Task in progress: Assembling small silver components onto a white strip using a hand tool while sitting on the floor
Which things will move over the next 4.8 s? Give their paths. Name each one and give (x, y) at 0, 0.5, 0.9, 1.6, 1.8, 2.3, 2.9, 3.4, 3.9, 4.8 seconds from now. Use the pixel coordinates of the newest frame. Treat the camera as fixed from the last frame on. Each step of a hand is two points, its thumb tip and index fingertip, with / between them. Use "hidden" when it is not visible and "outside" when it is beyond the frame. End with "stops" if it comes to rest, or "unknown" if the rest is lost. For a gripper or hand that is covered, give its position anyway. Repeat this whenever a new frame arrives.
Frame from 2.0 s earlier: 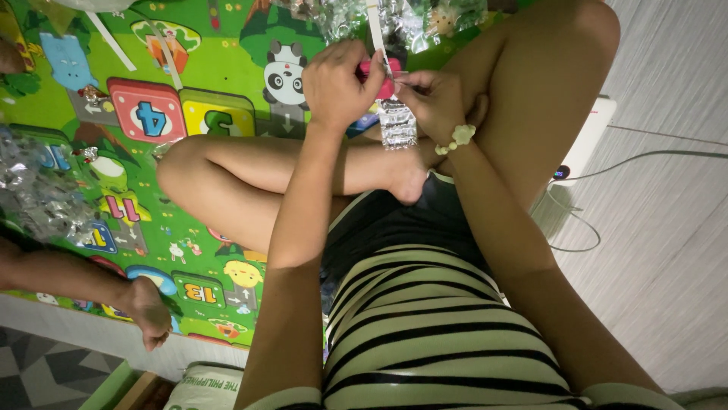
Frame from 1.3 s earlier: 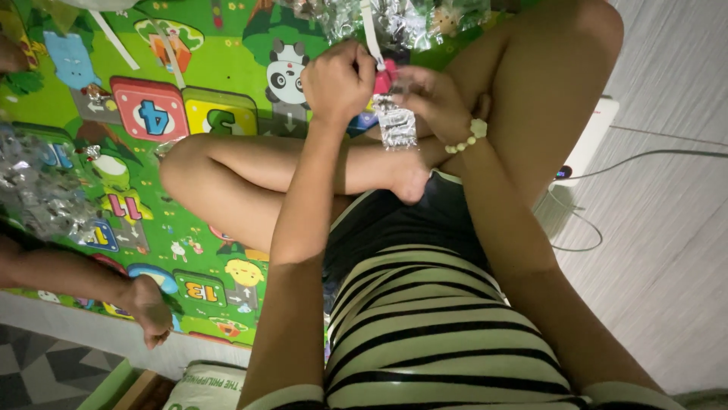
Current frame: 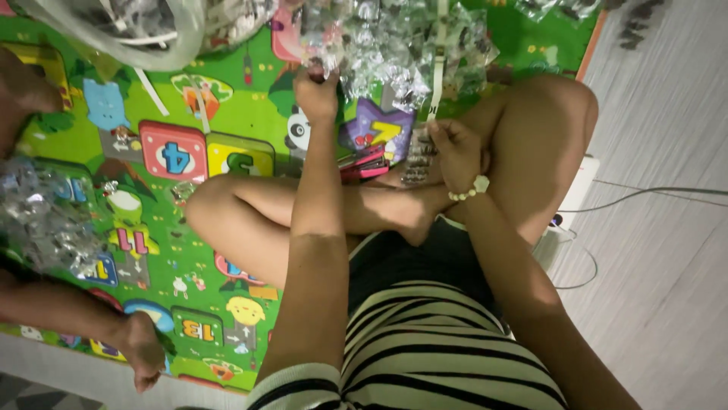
pink stapler: (364, 164) (364, 164) (364, 164) (364, 164) (364, 164) (364, 164) (364, 164) (364, 164) (371, 143) (407, 131)
long white strip: (439, 68) (427, 66) (423, 64) (417, 77) (414, 77) (415, 79) (413, 79) (417, 82) (418, 84) (412, 82)
clear packet of silver components: (326, 59) (389, 119) (411, 152) (411, 155) (409, 155) (411, 155) (412, 153) (413, 149) (413, 151) (410, 155)
left hand: (335, 70)/(321, 71) (387, 116)/(388, 109) (421, 123)/(426, 113) (415, 125)/(413, 121) (415, 123)/(413, 121) (418, 125)/(415, 121) (416, 125)/(415, 123) (399, 121)/(406, 117) (374, 154)/(360, 129) (405, 91)/(386, 130)
right hand: (432, 123)/(427, 127) (432, 118)/(423, 122) (418, 125)/(414, 125) (412, 131)/(413, 129) stops

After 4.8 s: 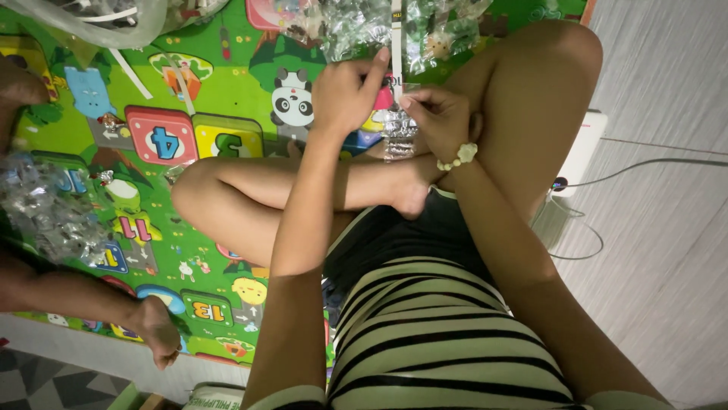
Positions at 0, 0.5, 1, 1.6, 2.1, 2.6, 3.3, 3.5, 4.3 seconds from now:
pink stapler: (381, 96) (386, 97) (394, 94) (393, 86) (377, 105) (366, 119) stops
long white strip: (396, 43) (391, 43) (390, 42) (387, 46) (422, 34) (432, 33) (431, 24) (431, 30) (356, 38)
clear packet of silver components: (399, 125) (401, 126) (403, 129) (404, 128) (410, 115) (411, 118) (408, 109) (401, 112) hidden
clear packet of silver components: hidden hidden hidden hidden hidden hidden (345, 55) (355, 77) (372, 135)
left hand: (385, 52)/(370, 98) (389, 57)/(373, 90) (391, 59)/(379, 82) (376, 50)/(374, 82) (390, 121)/(376, 106) (357, 50)/(335, 52) (352, 58)/(350, 61) (354, 81)/(344, 74) (366, 108)/(362, 100)
right hand: (402, 98)/(402, 99) (400, 98)/(400, 97) (402, 100)/(401, 97) (394, 107)/(391, 93) (417, 86)/(416, 89) (424, 80)/(420, 83) (431, 75)/(424, 82) (425, 77)/(418, 78) (366, 107)/(375, 119)

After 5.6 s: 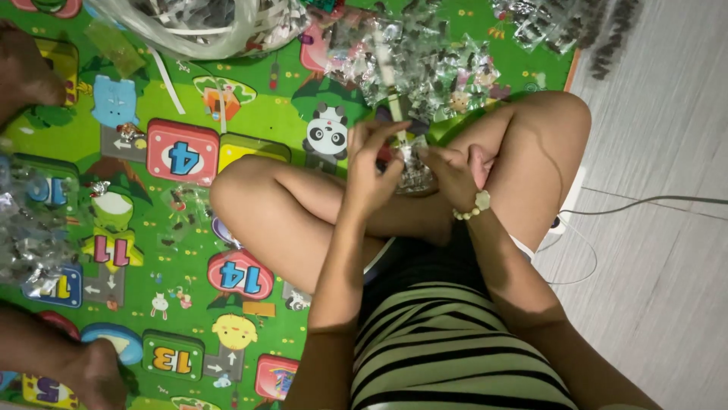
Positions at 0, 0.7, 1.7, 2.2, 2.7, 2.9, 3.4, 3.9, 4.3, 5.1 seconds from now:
pink stapler: (386, 153) (386, 153) (386, 153) (386, 153) (386, 153) (386, 153) (386, 153) (386, 153) (386, 153) (383, 132)
long white strip: (389, 87) (373, 99) (388, 99) (395, 97) (401, 95) (400, 90) (405, 90) (411, 89) (430, 88) (441, 82)
clear packet of silver components: (414, 169) (410, 187) (418, 168) (421, 165) (427, 163) (426, 163) (430, 160) (434, 158) (442, 152) (451, 149)
left hand: (404, 155)/(409, 126) (412, 163)/(413, 154) (402, 153)/(397, 150) (414, 148)/(408, 139) (420, 147)/(418, 144) (419, 145)/(417, 143) (423, 140)/(423, 138) (427, 139)/(425, 138) (386, 158)/(387, 139) (374, 106)/(396, 116)
right hand: (424, 148)/(426, 145) (418, 166)/(405, 169) (428, 146)/(424, 145) (419, 153)/(423, 146) (421, 150)/(427, 150) (423, 151)/(427, 152) (426, 147)/(431, 149) (425, 147)/(431, 145) (442, 141)/(448, 140) (454, 139)/(458, 134)

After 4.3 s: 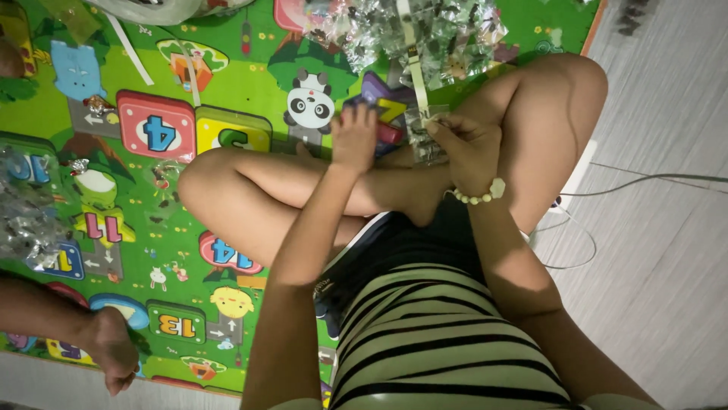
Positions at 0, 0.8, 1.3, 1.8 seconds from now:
pink stapler: (384, 133) (362, 111) (402, 120) (407, 119)
long white strip: (414, 59) (427, 53) (410, 59) (402, 60)
left hand: (372, 134)/(373, 113) (348, 83)/(378, 90) (398, 88)/(393, 114) (399, 96)/(392, 109)

